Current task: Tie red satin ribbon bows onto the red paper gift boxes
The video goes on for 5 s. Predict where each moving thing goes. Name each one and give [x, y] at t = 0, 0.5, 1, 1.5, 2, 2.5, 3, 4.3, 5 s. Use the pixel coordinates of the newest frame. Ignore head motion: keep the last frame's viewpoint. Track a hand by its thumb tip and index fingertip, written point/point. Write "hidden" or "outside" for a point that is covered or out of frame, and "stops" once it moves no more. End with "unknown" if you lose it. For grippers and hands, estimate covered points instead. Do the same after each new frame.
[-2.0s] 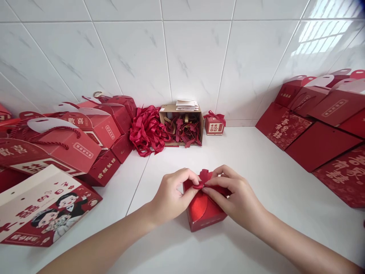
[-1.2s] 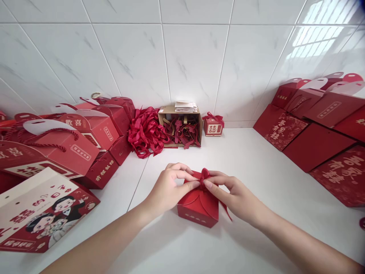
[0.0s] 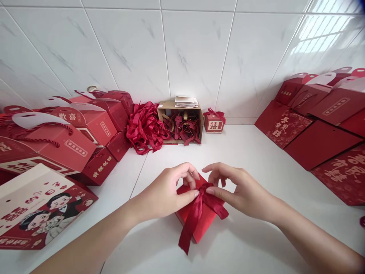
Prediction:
red satin ribbon: [202, 193] [197, 197] [195, 199] [197, 199] [197, 198] [198, 200] [198, 200] [200, 195] [202, 192]
left hand: [195, 191]/[199, 184] [193, 190]/[194, 182] [188, 189]/[189, 189] [193, 196]/[189, 197] [189, 191]/[189, 190] [194, 197]/[191, 201] [196, 199]/[190, 202] [205, 191]/[196, 196] [205, 192]/[197, 191]
right hand: [208, 188]/[202, 176] [214, 202]/[190, 202] [212, 201]/[188, 208] [210, 204]/[188, 208] [207, 207]/[189, 208] [208, 204]/[189, 209] [209, 204]/[189, 210] [216, 185]/[211, 188] [213, 188]/[216, 194]

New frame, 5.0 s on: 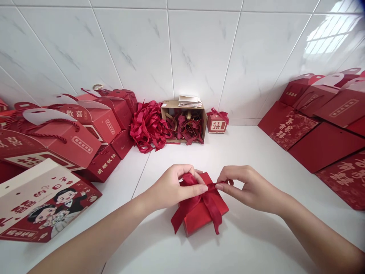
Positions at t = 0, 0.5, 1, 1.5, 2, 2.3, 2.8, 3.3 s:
small red paper gift box: [202, 208] [201, 206] [198, 203] [199, 212] [204, 187] [219, 140] [216, 129] [216, 129]
red satin ribbon: [207, 190] [207, 192] [204, 187] [199, 197] [207, 173] [223, 128] [216, 118] [216, 118]
left hand: [209, 190]/[201, 189] [208, 194]/[198, 194] [205, 188]/[195, 188] [197, 160]/[201, 178] [187, 155]/[194, 161] [183, 169]/[186, 163] [175, 161]/[176, 154] [175, 158]/[178, 160]
right hand: [217, 187]/[220, 193] [222, 188]/[238, 198] [221, 185]/[234, 192] [228, 183]/[220, 180] [208, 198]/[205, 197] [230, 142]/[223, 141] [222, 135]/[226, 121] [182, 156]/[177, 166]

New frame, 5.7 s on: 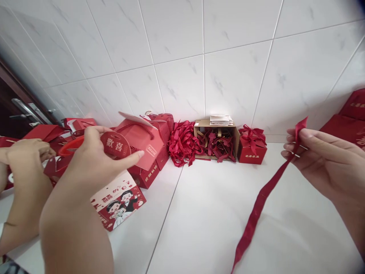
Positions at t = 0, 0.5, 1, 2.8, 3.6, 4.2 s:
red gift box with rope handles: [134, 148] [227, 210] [226, 208] [230, 206] [247, 217] [246, 217]
red satin ribbon: [264, 195] [268, 204] [307, 241] hidden [273, 251] [272, 251]
left hand: [149, 156]/[122, 135] [227, 235]/[229, 192] [222, 194]/[221, 200] [220, 182]/[221, 186] [228, 194]/[229, 201] [222, 188]/[221, 198]
right hand: [296, 134]/[291, 135] [355, 124]/[340, 135] [277, 192]/[298, 204] unknown

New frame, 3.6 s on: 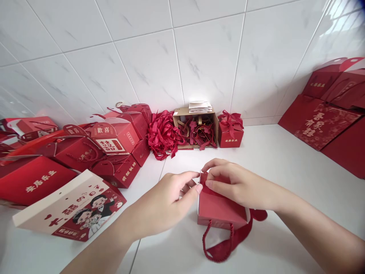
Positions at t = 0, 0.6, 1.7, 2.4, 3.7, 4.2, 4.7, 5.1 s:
red gift box with rope handles: [221, 202] [220, 203] [216, 203] [219, 201] [219, 201] [224, 217] [223, 226] [224, 232]
red satin ribbon: [242, 231] [242, 231] [223, 180] [230, 185] [219, 177] [241, 180] [246, 178] [245, 179]
left hand: [202, 184]/[205, 190] [197, 178]/[197, 189] [204, 178]/[198, 186] [203, 188]/[187, 188] [150, 161]/[152, 175] [119, 114]/[163, 126] [185, 117]/[184, 96] [179, 103]/[183, 111]
right hand: [208, 182]/[214, 196] [210, 181]/[212, 195] [231, 180]/[237, 185] [235, 186]/[250, 197] [298, 173]/[315, 182] [342, 102]/[298, 117] [272, 114]/[278, 87] [284, 88]/[273, 98]

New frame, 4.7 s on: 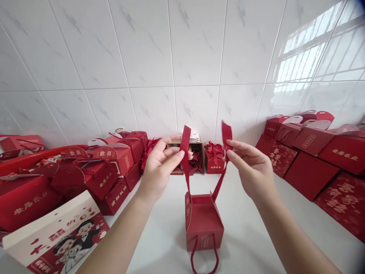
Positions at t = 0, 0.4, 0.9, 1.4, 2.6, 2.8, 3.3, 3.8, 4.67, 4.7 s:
red gift box with rope handles: [204, 222] [203, 223] [201, 221] [200, 222] [205, 220] [207, 220] [209, 220] [211, 219] [216, 226] [216, 227]
red satin ribbon: [217, 190] [215, 190] [204, 147] [195, 174] [205, 205] [204, 206] [207, 209] [211, 205] [215, 206] [215, 208]
left hand: [183, 152]/[183, 140] [181, 145]/[182, 149] [197, 154]/[197, 163] [194, 164]/[195, 158] [189, 203]/[187, 205] [198, 208]/[191, 205] [200, 210]/[181, 213] [200, 206]/[196, 197] [209, 207]/[201, 208] [208, 208]/[200, 207]
right hand: [229, 153]/[230, 140] [231, 142]/[228, 145] [216, 145]/[214, 152] [207, 170]/[195, 174] [227, 197]/[227, 202] [211, 204]/[223, 209] [225, 209]/[238, 214] [234, 202]/[229, 206] [214, 207]/[208, 209] [214, 206]/[208, 210]

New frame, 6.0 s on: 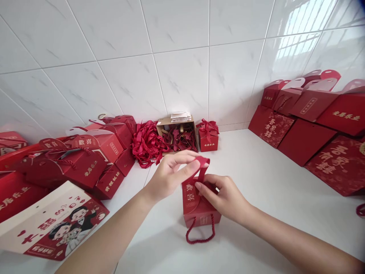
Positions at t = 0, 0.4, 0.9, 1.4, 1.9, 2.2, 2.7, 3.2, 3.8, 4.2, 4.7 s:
red gift box with rope handles: [201, 202] [203, 203] [202, 205] [201, 204] [197, 205] [196, 210] stops
red satin ribbon: [202, 167] [202, 177] [199, 184] [198, 185] [199, 182] [197, 188] [196, 194] [196, 198] [196, 202] [195, 202] [199, 201]
left hand: [197, 159]/[204, 167] [194, 184]/[194, 184] [197, 190]/[192, 193] [192, 187]/[193, 190] [197, 186]/[194, 189] [195, 189]/[193, 191] [193, 196]/[193, 198] [191, 198]/[193, 193] [188, 191]/[190, 190] [189, 206]/[189, 202] [196, 195]/[182, 200]
right hand: [197, 186]/[200, 196] [201, 177]/[202, 188] [202, 181]/[204, 184] [201, 186]/[199, 193] [199, 184]/[195, 194] [206, 180]/[205, 186] [210, 214]/[210, 203] [204, 193]/[190, 190] [205, 215]/[188, 217] [204, 214]/[189, 219] [205, 216]/[195, 223]

